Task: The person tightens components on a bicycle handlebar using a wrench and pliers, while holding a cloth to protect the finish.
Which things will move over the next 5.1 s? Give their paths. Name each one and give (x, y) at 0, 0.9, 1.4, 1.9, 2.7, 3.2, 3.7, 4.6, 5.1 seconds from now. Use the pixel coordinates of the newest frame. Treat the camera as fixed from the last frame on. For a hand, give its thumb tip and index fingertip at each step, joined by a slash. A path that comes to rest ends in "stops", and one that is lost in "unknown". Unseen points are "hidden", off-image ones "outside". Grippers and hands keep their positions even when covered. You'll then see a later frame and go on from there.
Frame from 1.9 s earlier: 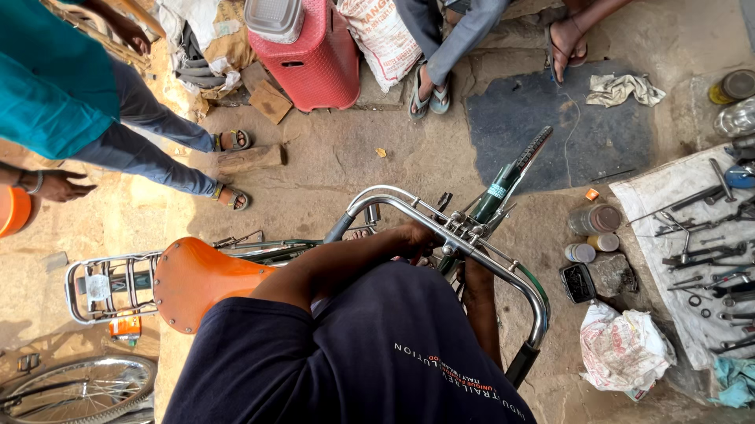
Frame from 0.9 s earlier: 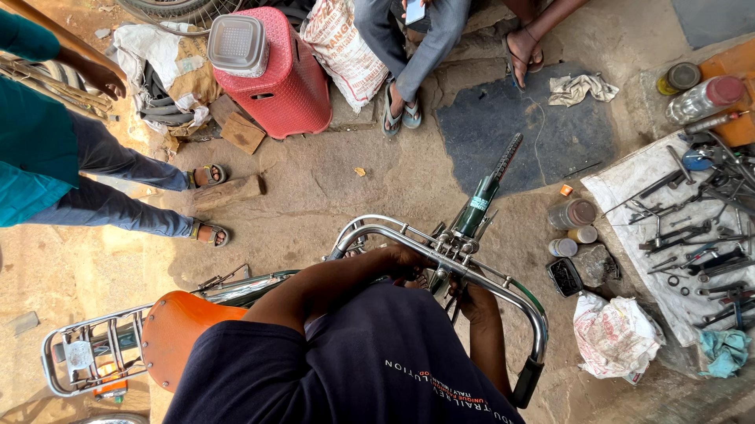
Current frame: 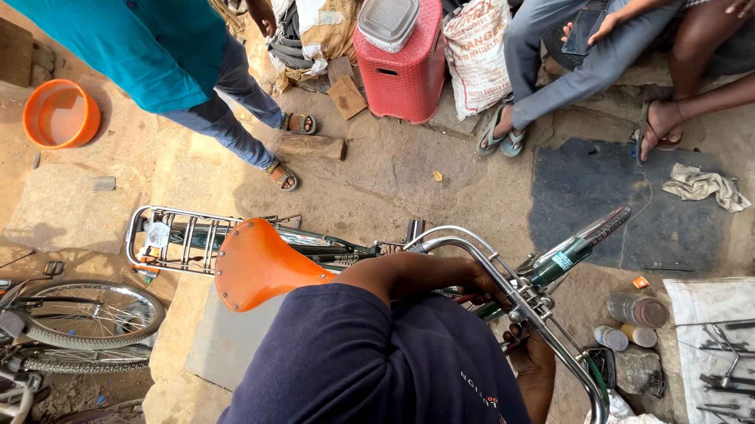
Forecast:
green bicycle with orange saddle: (501, 297) (502, 292) (506, 290) (514, 301) (515, 278) (507, 292) (508, 288) (508, 294) (507, 294)
left hand: (512, 309)/(503, 305) (511, 308)/(506, 302) (515, 303)/(506, 303) (508, 297)/(500, 296) (519, 290)/(513, 293) (509, 297)/(504, 301) stops
right hand: (526, 311)/(526, 314) (527, 315)/(527, 317) (529, 308)/(524, 313) (532, 309)/(526, 313) (535, 292)/(527, 294) (525, 309)/(529, 306) (528, 307)/(530, 306) (527, 305)/(522, 307) (523, 302)/(514, 306)

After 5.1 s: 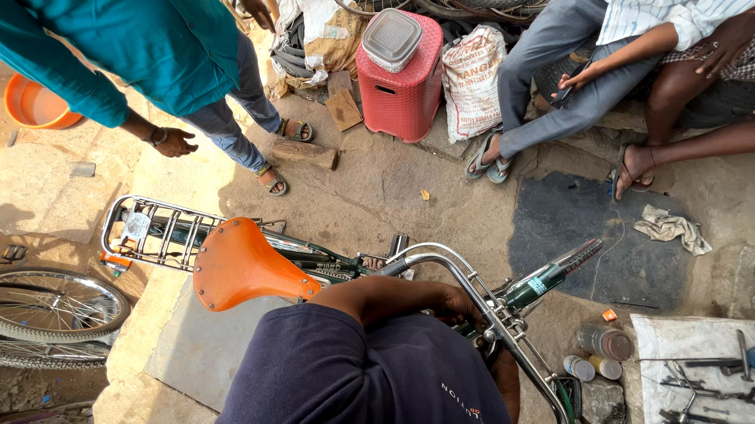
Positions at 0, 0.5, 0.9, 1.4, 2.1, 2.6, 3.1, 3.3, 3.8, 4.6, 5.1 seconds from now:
green bicycle with orange saddle: (484, 318) (474, 301) (469, 275) (470, 269) (471, 272) (457, 279) (452, 287) stops
metal pliers: hidden (475, 348) (473, 320) (460, 331) (467, 367) (466, 349) (469, 355) (469, 358) (466, 356) hidden hidden
left hand: (487, 324)/(480, 328) (469, 306)/(465, 308) (479, 300)/(473, 285) (496, 294)/(477, 273) (490, 290)/(472, 273) (480, 305)/(466, 286) (476, 305)/(465, 305) (473, 306)/(465, 302) (476, 306)/(468, 299) (470, 305)/(465, 298) (463, 309)/(454, 290)
right hand: (499, 328)/(490, 332) (492, 319)/(481, 322) (485, 296)/(474, 297) (491, 294)/(480, 290) (494, 320)/(477, 320) (476, 310)/(465, 306) (475, 310)/(462, 307) (472, 308)/(460, 306) (464, 310)/(454, 310) (467, 317)/(462, 310) (474, 313)/(469, 305)

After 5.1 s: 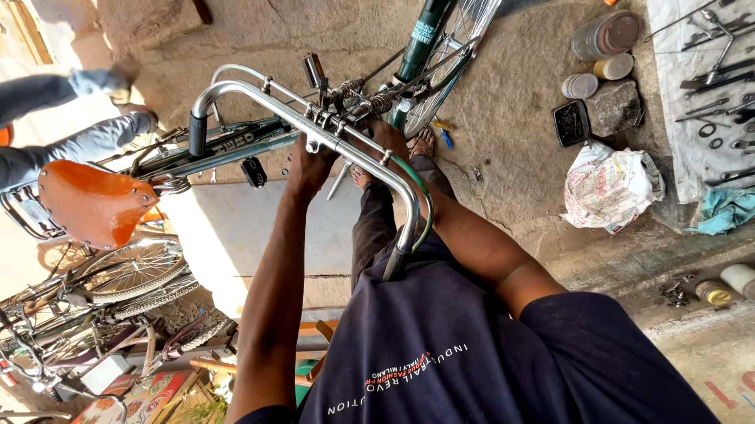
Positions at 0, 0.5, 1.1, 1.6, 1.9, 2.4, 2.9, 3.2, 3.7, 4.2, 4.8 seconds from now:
metal pliers: hidden hidden hidden (377, 190) (371, 191) (362, 187) hidden hidden hidden hidden (382, 207)
red-handled wrench: hidden (315, 164) (322, 160) (322, 168) hidden hidden hidden (316, 179) (323, 184) (321, 173) hidden
left hand: (340, 148)/(324, 131) (322, 128)/(325, 132) (331, 123)/(330, 129) (325, 146)/(325, 134) (341, 142)/(342, 146) (341, 132)/(335, 134) (332, 151)/(326, 138) (333, 146)/(312, 130) (340, 149)/(329, 136) (333, 145)/(313, 130) (334, 134)/(333, 139)
right hand: (352, 146)/(352, 136) (351, 142)/(350, 132) (351, 138)/(350, 128) (353, 139)/(350, 130) (356, 139)/(352, 131) (350, 145)/(347, 140) (347, 139)/(346, 139) (348, 145)/(347, 146) (348, 144)/(349, 149) (398, 159)/(393, 170) (377, 200)/(383, 189)

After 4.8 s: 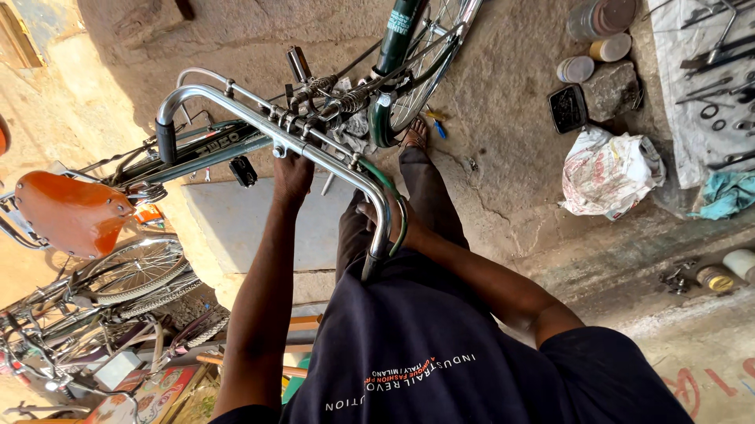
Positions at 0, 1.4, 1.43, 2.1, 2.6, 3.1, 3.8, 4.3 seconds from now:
green bicycle with orange saddle: (283, 139) (278, 142) (278, 143) (276, 152) (277, 154) (277, 155) (277, 139) (275, 147)
metal pliers: (368, 213) hidden hidden (336, 215) (342, 160) (341, 159) (373, 160) (327, 141)
left hand: (314, 141)/(314, 145) (324, 140)/(321, 141) (324, 141)/(321, 142) (316, 164)/(318, 158) (319, 158)/(316, 156) (318, 156)/(311, 156) (319, 136)/(315, 142) (306, 156)/(304, 157)
right hand: (363, 207)/(369, 194) (362, 198)/(356, 218) (362, 197)/(356, 217) (349, 203)/(332, 209) (365, 206)/(352, 225) (353, 199)/(341, 217) (353, 184)/(357, 183) (323, 143)/(321, 121)

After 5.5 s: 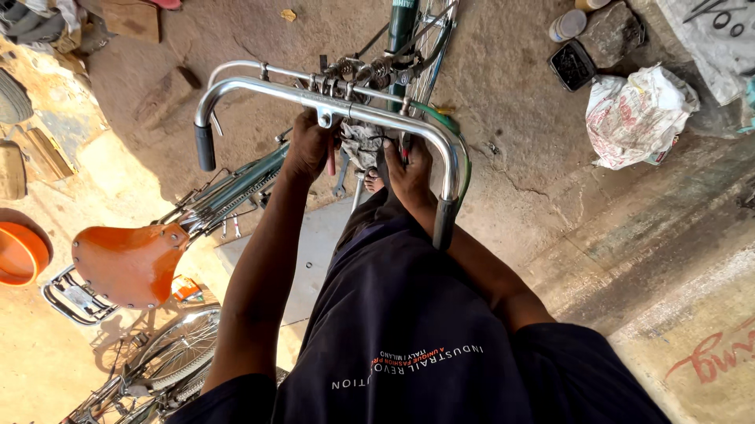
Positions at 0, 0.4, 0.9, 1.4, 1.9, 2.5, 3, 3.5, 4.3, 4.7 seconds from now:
green bicycle with orange saddle: (324, 104) (317, 116) (323, 128) (329, 137) (332, 144) (332, 142) (331, 143) (325, 148) (327, 138) (324, 136)
metal pliers: (405, 147) (395, 148) (387, 157) (384, 152) hidden hidden hidden hidden hidden (381, 125)
red-handled wrench: (332, 159) (322, 154) (317, 156) (311, 165) (317, 168) (333, 161) (333, 163) (330, 162) (337, 163) (338, 164)
left hand: (340, 121)/(339, 116) (332, 120)/(331, 120) (332, 122)/(331, 132) (321, 150)/(325, 143) (331, 137)/(333, 148) (342, 123)/(345, 128) (341, 123)/(344, 134) (340, 119)/(343, 126) (336, 113)/(348, 124) (338, 115)/(343, 133)
right hand: (388, 142)/(395, 140) (377, 138)/(377, 136) (370, 139)/(374, 147) (363, 141)/(370, 163) (364, 141)/(363, 145) (359, 154)/(364, 142) (361, 145)/(364, 144) (360, 154)/(368, 145) (359, 136)/(377, 116) (363, 130)/(373, 111)

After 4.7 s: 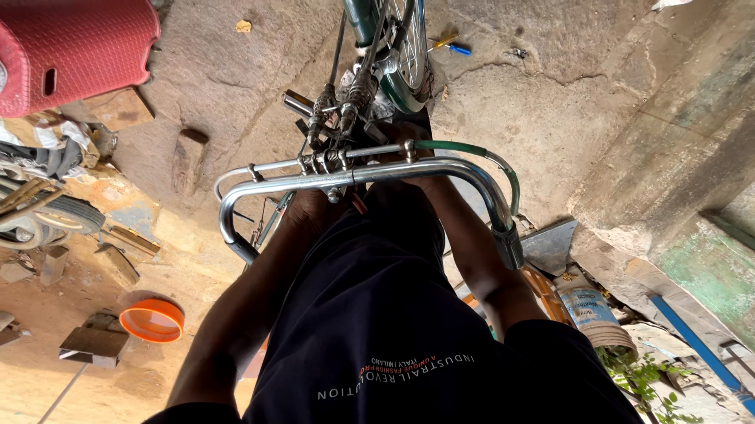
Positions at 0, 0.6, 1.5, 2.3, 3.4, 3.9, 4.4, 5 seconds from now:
green bicycle with orange saddle: (334, 180) (331, 181) (331, 182) (328, 177) (331, 171) (342, 175) (342, 175) (340, 165)
metal pliers: (383, 135) (384, 138) (400, 130) (370, 143) (390, 134) (385, 162) (382, 163) (379, 165)
red-handled wrench: (359, 204) (360, 202) (360, 199) (354, 197) (349, 197) (352, 203) (348, 203) (344, 197)
left hand: (336, 159)/(350, 170) (331, 161)/(347, 166) (331, 165)/(346, 166) (328, 161)/(345, 165) (334, 154)/(340, 157) (334, 161)/(350, 159) (337, 163)/(351, 162) (339, 152)/(344, 149)
right hand: (368, 151)/(370, 124) (369, 153)/(385, 127) (370, 162)/(367, 154) (360, 161)/(361, 133) (357, 162)/(363, 167) (372, 166)/(374, 165) (355, 166)/(367, 147) (365, 154)/(371, 146)

